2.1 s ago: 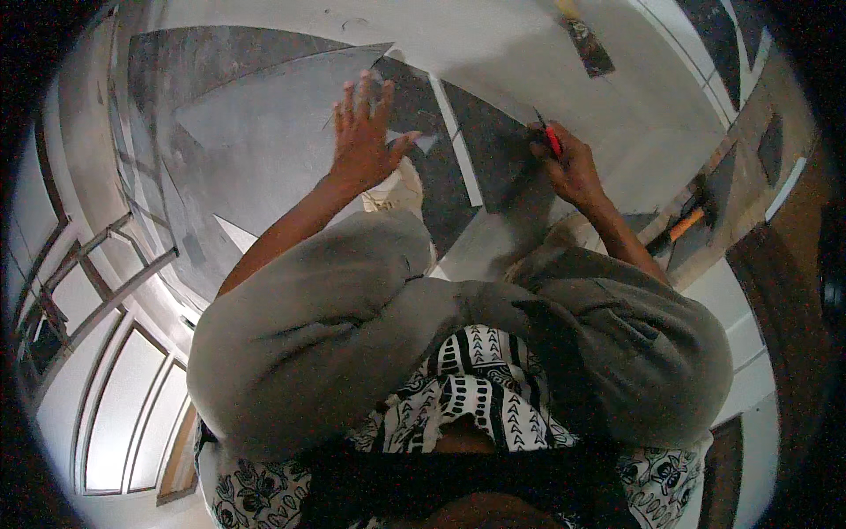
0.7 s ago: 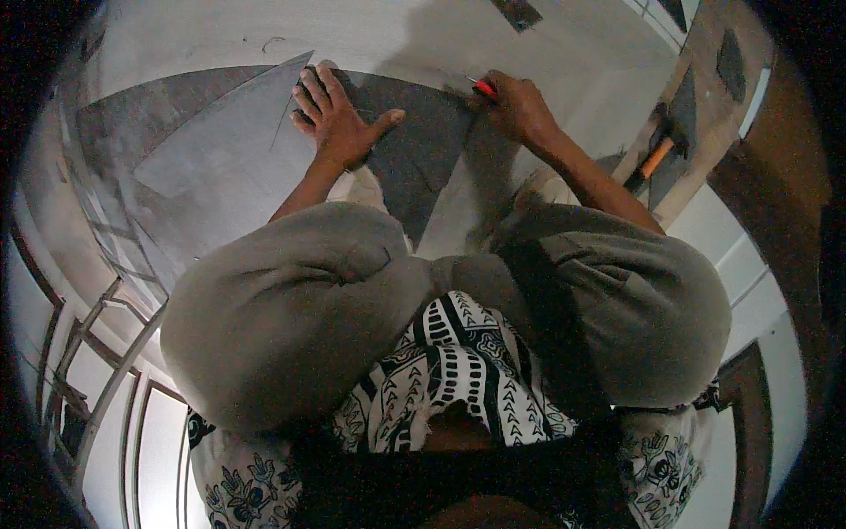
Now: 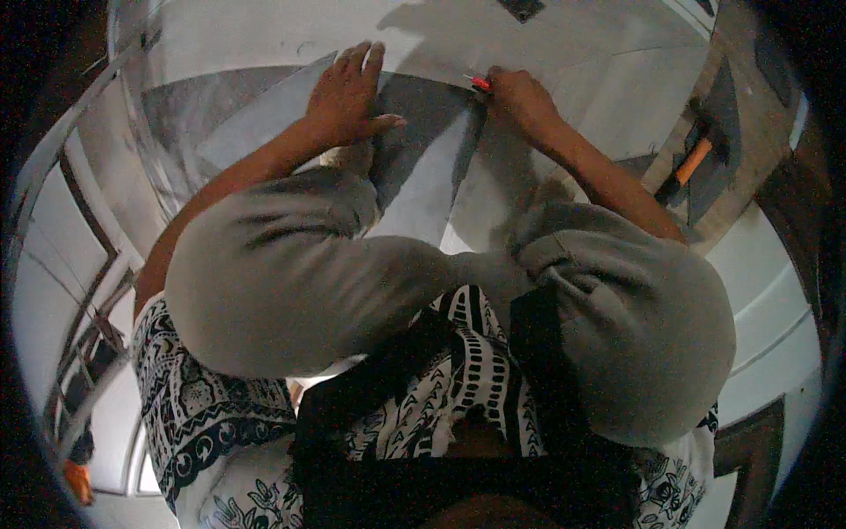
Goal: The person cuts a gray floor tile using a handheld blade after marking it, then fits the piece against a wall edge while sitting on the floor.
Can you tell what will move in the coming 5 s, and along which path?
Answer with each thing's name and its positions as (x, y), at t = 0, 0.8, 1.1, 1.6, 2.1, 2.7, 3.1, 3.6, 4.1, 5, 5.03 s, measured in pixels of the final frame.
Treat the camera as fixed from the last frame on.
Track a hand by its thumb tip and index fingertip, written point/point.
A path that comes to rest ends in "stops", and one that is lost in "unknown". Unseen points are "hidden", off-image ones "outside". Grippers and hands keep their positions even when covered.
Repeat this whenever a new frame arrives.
red utility knife: (481, 85) (481, 183) (479, 219) (469, 157) (472, 152) (475, 155) (487, 169) (524, 209) (484, 180) (493, 402) (493, 400)
long gray floor plank with angled ends: (264, 122) (264, 122) (264, 122) (264, 122) (264, 122) (264, 122) (271, 116) (245, 99) (368, 85) (569, 328) (565, 322)
small triangular gray tile piece: (447, 112) (447, 112) (447, 112) (447, 112) (447, 112) (447, 112) (447, 112) (447, 112) (447, 112) (473, 153) (473, 153)
left hand: (402, 128)/(383, 64) (446, 130)/(476, 96) (446, 128)/(475, 95) (440, 128)/(472, 74) (434, 134)/(457, 59) (343, 71)/(311, 19) (328, 84)/(301, 48) (287, 53)/outside (405, 243)/(446, 238) (471, 139)/(492, 119) (470, 141)/(489, 120)
right hand: (488, 96)/(494, 83) (593, 159)/(599, 179) (461, 200)/(481, 212) (456, 161)/(484, 159) (450, 155)/(479, 153) (450, 158)/(481, 154) (461, 163)/(488, 164) (513, 182)/(513, 189) (454, 161)/(462, 137) (498, 376)/(503, 377) (494, 373)/(500, 374)

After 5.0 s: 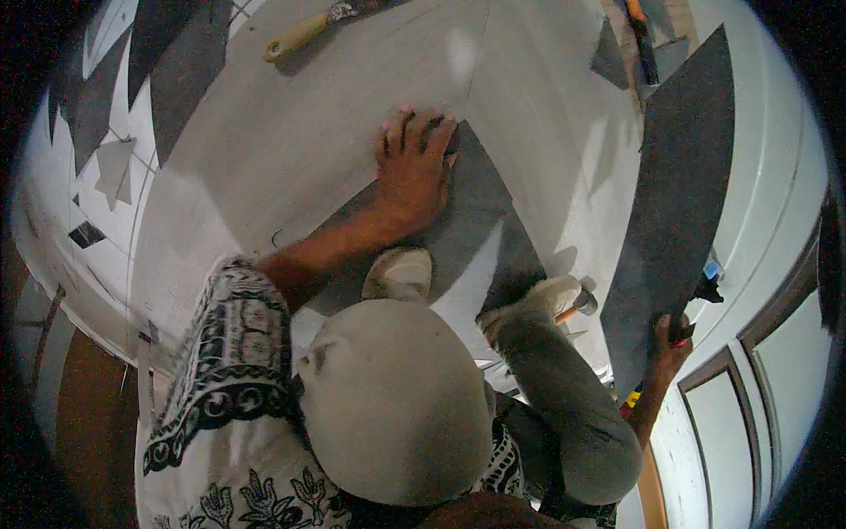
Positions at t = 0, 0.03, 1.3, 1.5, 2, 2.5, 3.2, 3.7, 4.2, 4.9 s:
red utility knife: (677, 339) (675, 336) (620, 231) (616, 230) (612, 222) (621, 230) (536, 229) (529, 278) (529, 295) (528, 292)
long gray floor plank with angled ends: (674, 212) (667, 209) (590, 140) (599, 137) (597, 133) (565, 132) (483, 195) (496, 227) (503, 245) (507, 257)
small triangular gray tile piece: (467, 165) (466, 165) (455, 168) (463, 170) (466, 166) (450, 157) hidden hidden hidden hidden
putty knife with yellowish handle: (330, 17) (330, 17) (330, 17) (330, 17) (330, 17) (330, 17) (216, 35) (231, 98) stops
left hand: (452, 157)/(447, 124) (453, 159)/(447, 127) (459, 162)/(445, 142) (464, 167)/(448, 144) (462, 160)/(450, 141) (443, 150)/(419, 124) (250, 51)/(224, 46) (401, 54)/(301, 30) (389, 64)/(288, 43) (389, 53)/(285, 39)
right hand: (663, 315)/(666, 309) (658, 315)/(662, 309) (608, 219)/(607, 209) (604, 219)/(603, 211) (601, 211)/(604, 208) (611, 211)/(614, 200) (536, 238)/(540, 212) (504, 283)/(537, 246) (522, 293)/(536, 265) (522, 289)/(539, 266)

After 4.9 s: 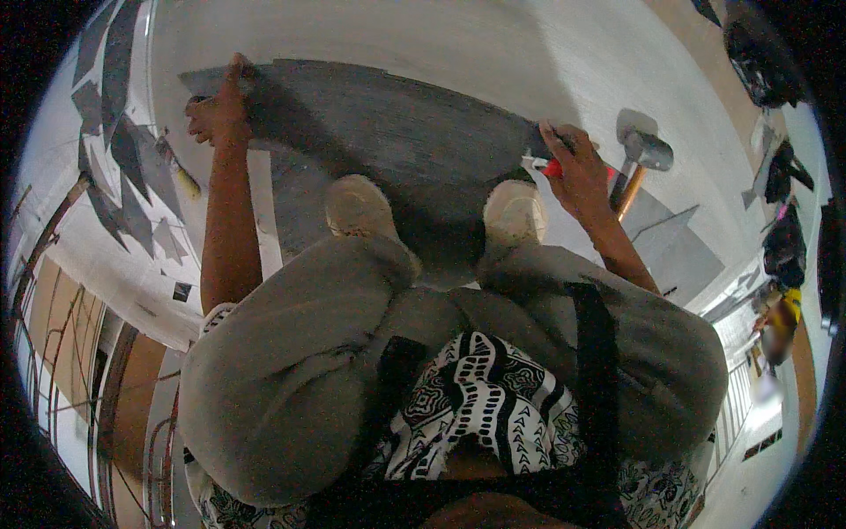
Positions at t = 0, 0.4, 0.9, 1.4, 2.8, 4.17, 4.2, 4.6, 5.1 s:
long gray floor plank with angled ends: (383, 126) (389, 124) (396, 123) (393, 124) (388, 131) (402, 127) stops
right hand: (551, 168)/(543, 126) (549, 174)/(545, 132) (553, 174)/(553, 134) (543, 172)/(550, 133) (554, 172)/(554, 134) stops

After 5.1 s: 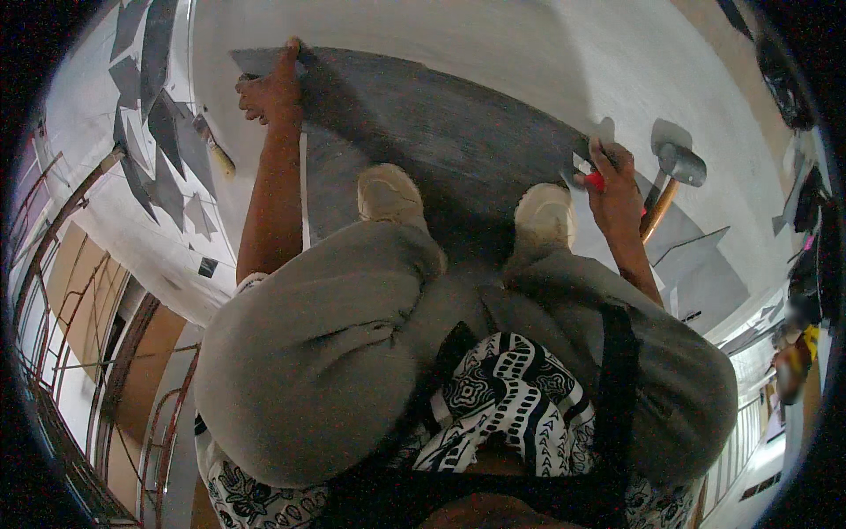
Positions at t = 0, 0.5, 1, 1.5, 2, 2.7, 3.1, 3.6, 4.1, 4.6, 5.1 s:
red utility knife: (595, 183) (603, 183) (616, 194) (614, 196) (496, 67) (361, 59) (351, 56) (365, 61) (432, 78) (445, 85) (452, 79)
long gray floor plank with angled ends: (443, 126) (423, 112) (415, 109) (423, 115) (413, 109) (394, 110) (397, 111) (405, 125) (419, 128) (418, 128) (421, 115)
left hand: (302, 48)/(246, 81) (313, 43)/(254, 81) (319, 45)/(257, 82) (368, 66)/(274, 63) (385, 78)/(312, 67) (397, 98)/(320, 70) (399, 98)/(319, 69) (399, 97)/(317, 72) (395, 92)/(307, 73) stops
right hand: (593, 180)/(594, 145) (597, 183)/(601, 146) (610, 189)/(611, 157) (607, 192)/(607, 156) (490, 80)/(492, 55) (382, 73)/(378, 56) (370, 67)/(369, 53) (381, 76)/(382, 61) (451, 87)/(449, 81) (468, 94)/(465, 87) (466, 97)/(464, 80)

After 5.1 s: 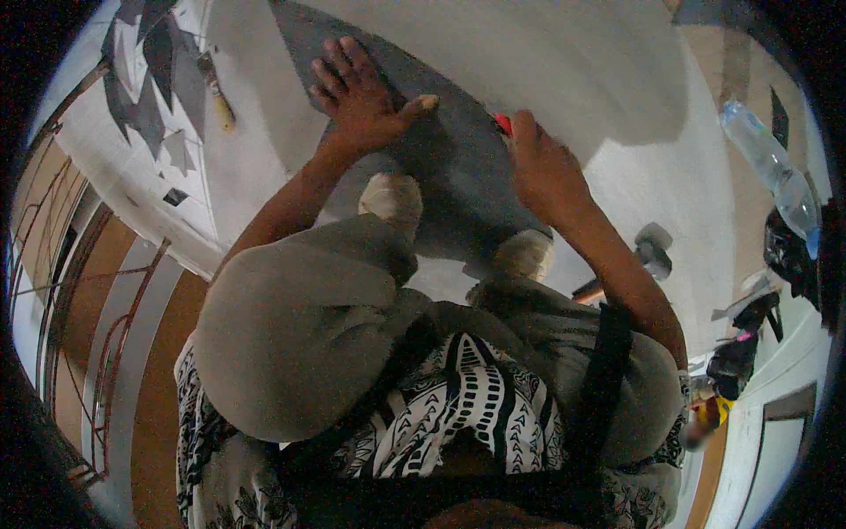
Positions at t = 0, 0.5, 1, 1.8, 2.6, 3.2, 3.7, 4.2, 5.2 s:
red utility knife: (504, 123) (415, 54) (419, 55) (415, 61) (454, 89) (489, 118) (527, 134) (557, 129) (547, 57)
long gray floor plank with angled ends: (456, 139) (441, 134) (445, 140) (434, 137) (440, 139) (444, 141) (454, 138) (462, 64) (605, 54)
left hand: (435, 104)/(344, 46) (433, 104)/(357, 46) (437, 101)/(359, 43) (430, 104)/(353, 44) (440, 106)/(351, 46) (432, 101)/(342, 42) (435, 90)/(342, 37) outside (414, 57)/(400, 43)
right hand: (510, 147)/(515, 129) (420, 87)/(426, 58) (427, 76)/(430, 59) (429, 88)/(431, 69) (463, 109)/(465, 93) (515, 145)/(512, 131) (524, 170)/(540, 148) (531, 167)/(569, 143) (535, 92)/(536, 59)

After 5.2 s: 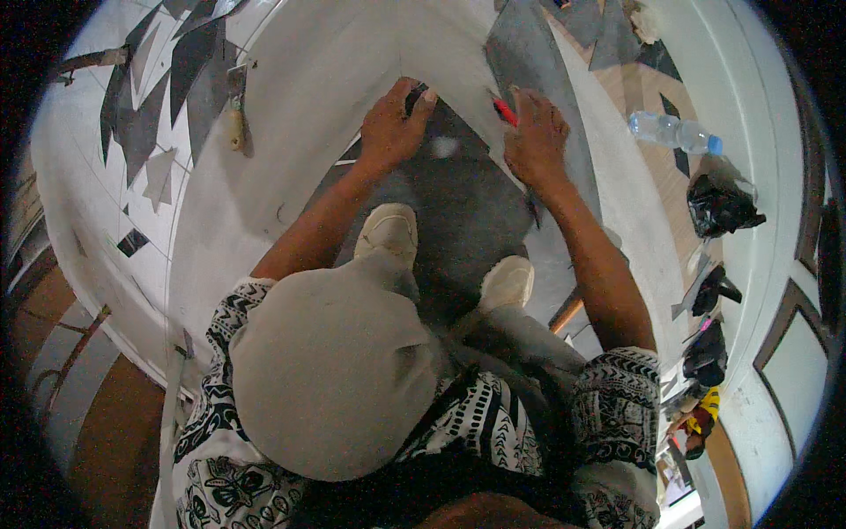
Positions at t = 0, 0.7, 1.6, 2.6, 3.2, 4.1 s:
red utility knife: (506, 112) (520, 135) stops
long gray floor plank with angled ends: (545, 106) (558, 138) stops
small triangular gray tile piece: (416, 132) (431, 169) (414, 174) (379, 261) (384, 271) (386, 278)
left hand: (429, 95)/(412, 90) (414, 109)/(396, 125) (430, 138)/(396, 140) (377, 264)/(371, 255) (384, 273)/(379, 257) (362, 258)/(345, 257)
right hand: (510, 123)/(510, 100) (419, 118)/(418, 109) (432, 149)/(426, 150) (397, 252)/(393, 253) (408, 264)/(403, 265) (415, 272)/(408, 268)

